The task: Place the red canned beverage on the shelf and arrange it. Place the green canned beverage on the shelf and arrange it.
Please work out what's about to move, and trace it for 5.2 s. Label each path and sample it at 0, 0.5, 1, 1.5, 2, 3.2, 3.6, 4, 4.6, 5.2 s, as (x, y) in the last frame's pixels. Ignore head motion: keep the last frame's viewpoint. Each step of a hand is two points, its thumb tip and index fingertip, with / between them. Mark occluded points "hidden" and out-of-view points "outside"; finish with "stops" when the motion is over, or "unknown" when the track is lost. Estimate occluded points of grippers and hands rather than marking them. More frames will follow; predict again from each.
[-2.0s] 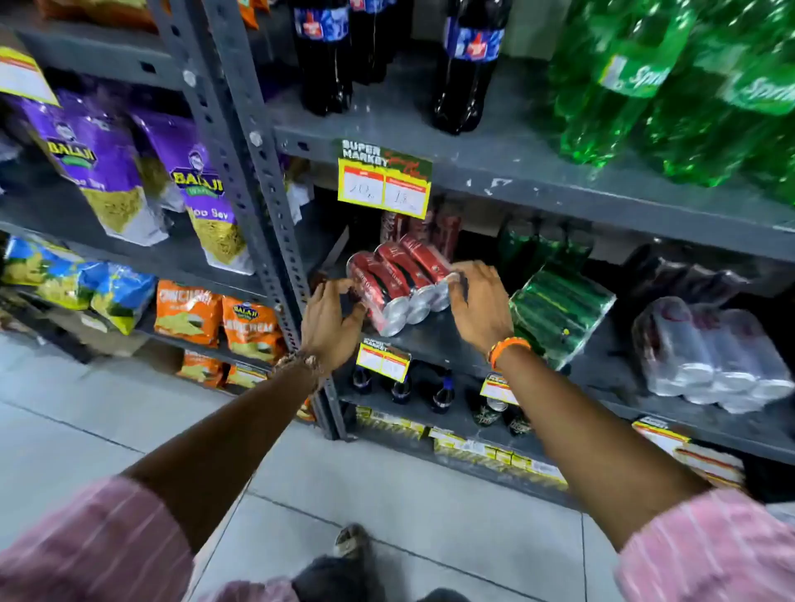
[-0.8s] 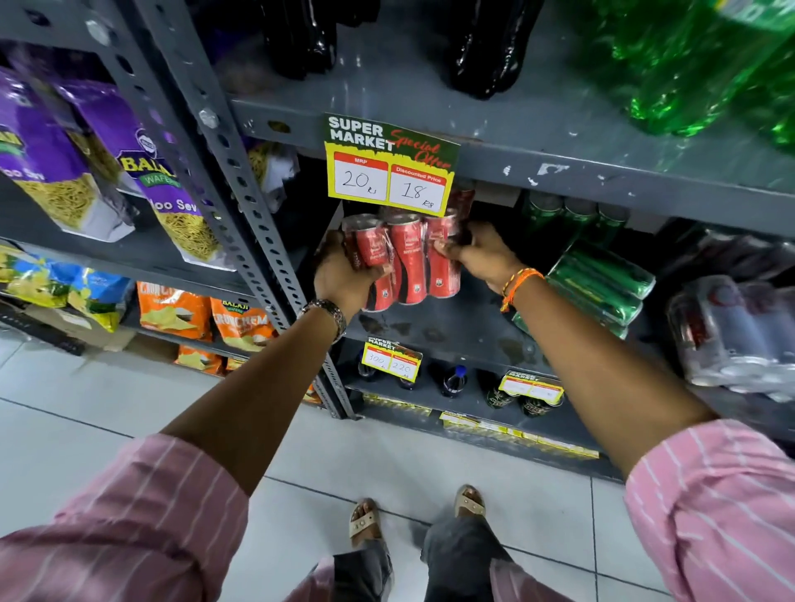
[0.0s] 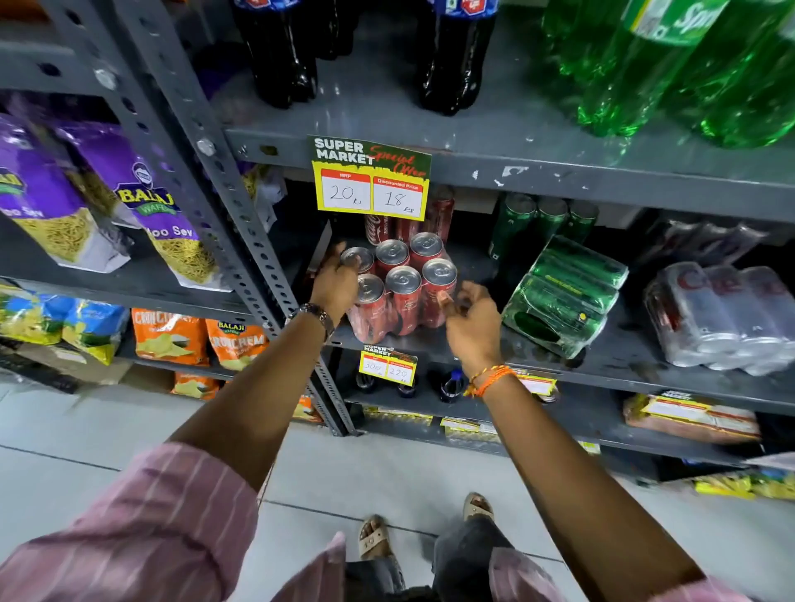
red soda can six-pack: (397, 285) (398, 281) (396, 280) (399, 283) (403, 280) (370, 282) stops
green soda can six-pack: (565, 298) (565, 298) (565, 298) (565, 298) (565, 298) (565, 298) (582, 293) (571, 298) (567, 286) (578, 302)
left hand: (355, 258)/(349, 243) (354, 270)/(361, 266) (374, 229)/(374, 234) (392, 223)/(397, 232) (354, 250)/(356, 253) (463, 274)/(441, 245) (541, 273)/(522, 272) (560, 294)/(532, 305) (557, 276)/(527, 287) (553, 336)/(524, 302)
right hand: (443, 296)/(455, 290) (448, 277)/(442, 274) (440, 268)/(441, 257) (396, 316)/(414, 283) (459, 295)/(454, 281) (575, 336)/(584, 329) (636, 306)/(642, 302) (576, 246)/(585, 236) (571, 251)/(586, 244) (595, 325)/(615, 306)

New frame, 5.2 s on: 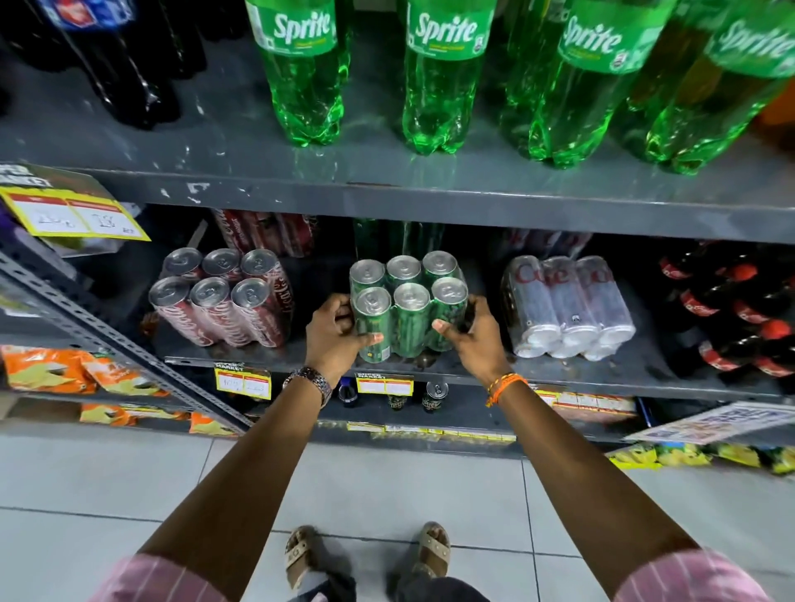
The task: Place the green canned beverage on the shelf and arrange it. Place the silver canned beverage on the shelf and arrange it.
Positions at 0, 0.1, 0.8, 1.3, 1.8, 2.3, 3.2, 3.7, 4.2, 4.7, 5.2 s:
green soda can six-pack: (407, 304) (408, 309) (408, 308) (404, 300) (405, 301) (395, 296) (389, 298) stops
left hand: (383, 340)/(359, 308) (383, 345)/(359, 311) (375, 328)/(372, 266) (408, 354)/(373, 302) (396, 227)/(401, 242) (340, 261)/(347, 263) (346, 301)/(345, 292) (533, 308)/(523, 296) (556, 292)/(535, 295) (550, 309)/(533, 293) (551, 359)/(524, 327)
right hand: (433, 325)/(456, 304) (433, 329)/(456, 307) (449, 315)/(467, 298) (445, 272)/(449, 259) (397, 347)/(423, 312) (457, 317)/(458, 289) (493, 304)/(486, 280) (617, 279)/(622, 299) (586, 289)/(587, 292) (603, 302)/(607, 285) (608, 351)/(619, 320)

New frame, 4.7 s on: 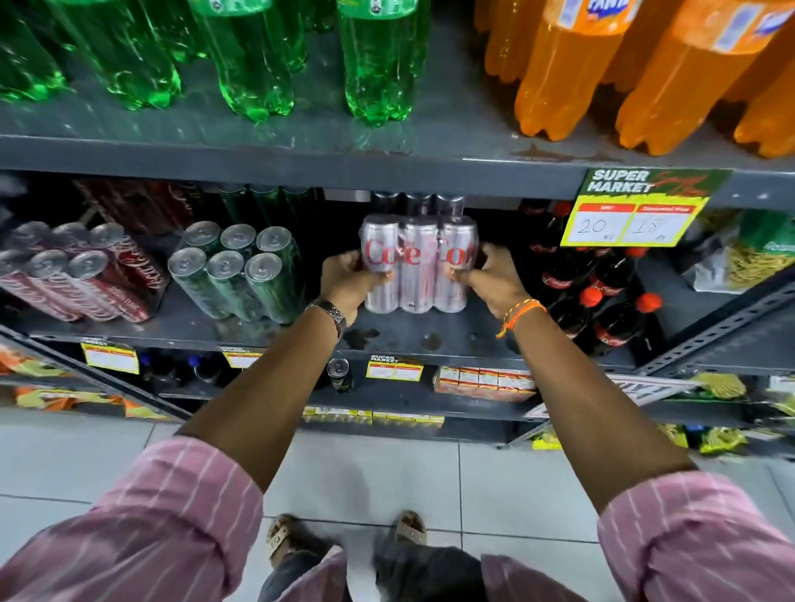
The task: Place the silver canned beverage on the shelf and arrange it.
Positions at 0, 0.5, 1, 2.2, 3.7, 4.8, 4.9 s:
silver soda can six-pack: (417, 263) (420, 287) (421, 288) (419, 283) (409, 287) (416, 295) (416, 295)
left hand: (392, 281)/(382, 266) (392, 330)/(372, 299) (372, 225)/(394, 247) (410, 206)/(408, 208) (383, 322)/(361, 298) (374, 338)/(364, 309) (366, 343)/(352, 301)
right hand: (444, 274)/(455, 257) (449, 322)/(464, 291) (452, 317)/(470, 305) (435, 324)/(450, 295) (439, 322)/(453, 295) (440, 332)/(458, 308) (436, 336)/(471, 302)

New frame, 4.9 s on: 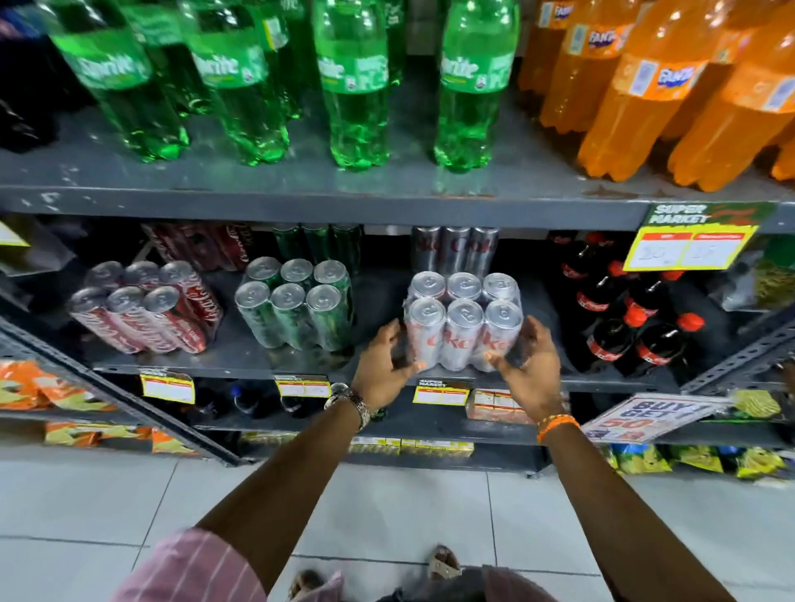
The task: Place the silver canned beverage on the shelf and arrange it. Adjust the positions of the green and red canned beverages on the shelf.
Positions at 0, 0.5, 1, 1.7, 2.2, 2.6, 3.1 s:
left hand: (422, 367)/(404, 327) (262, 332)/(236, 301) (264, 335)/(249, 319) (256, 343)/(244, 324) (258, 342)/(245, 323) (242, 340)/(226, 313) (117, 360)/(105, 327)
right hand: (486, 359)/(517, 326) (306, 328)/(337, 305) (308, 327)/(333, 311) (305, 336)/(331, 320) (304, 338)/(327, 325) (298, 337)/(336, 312) (149, 343)/(183, 310)

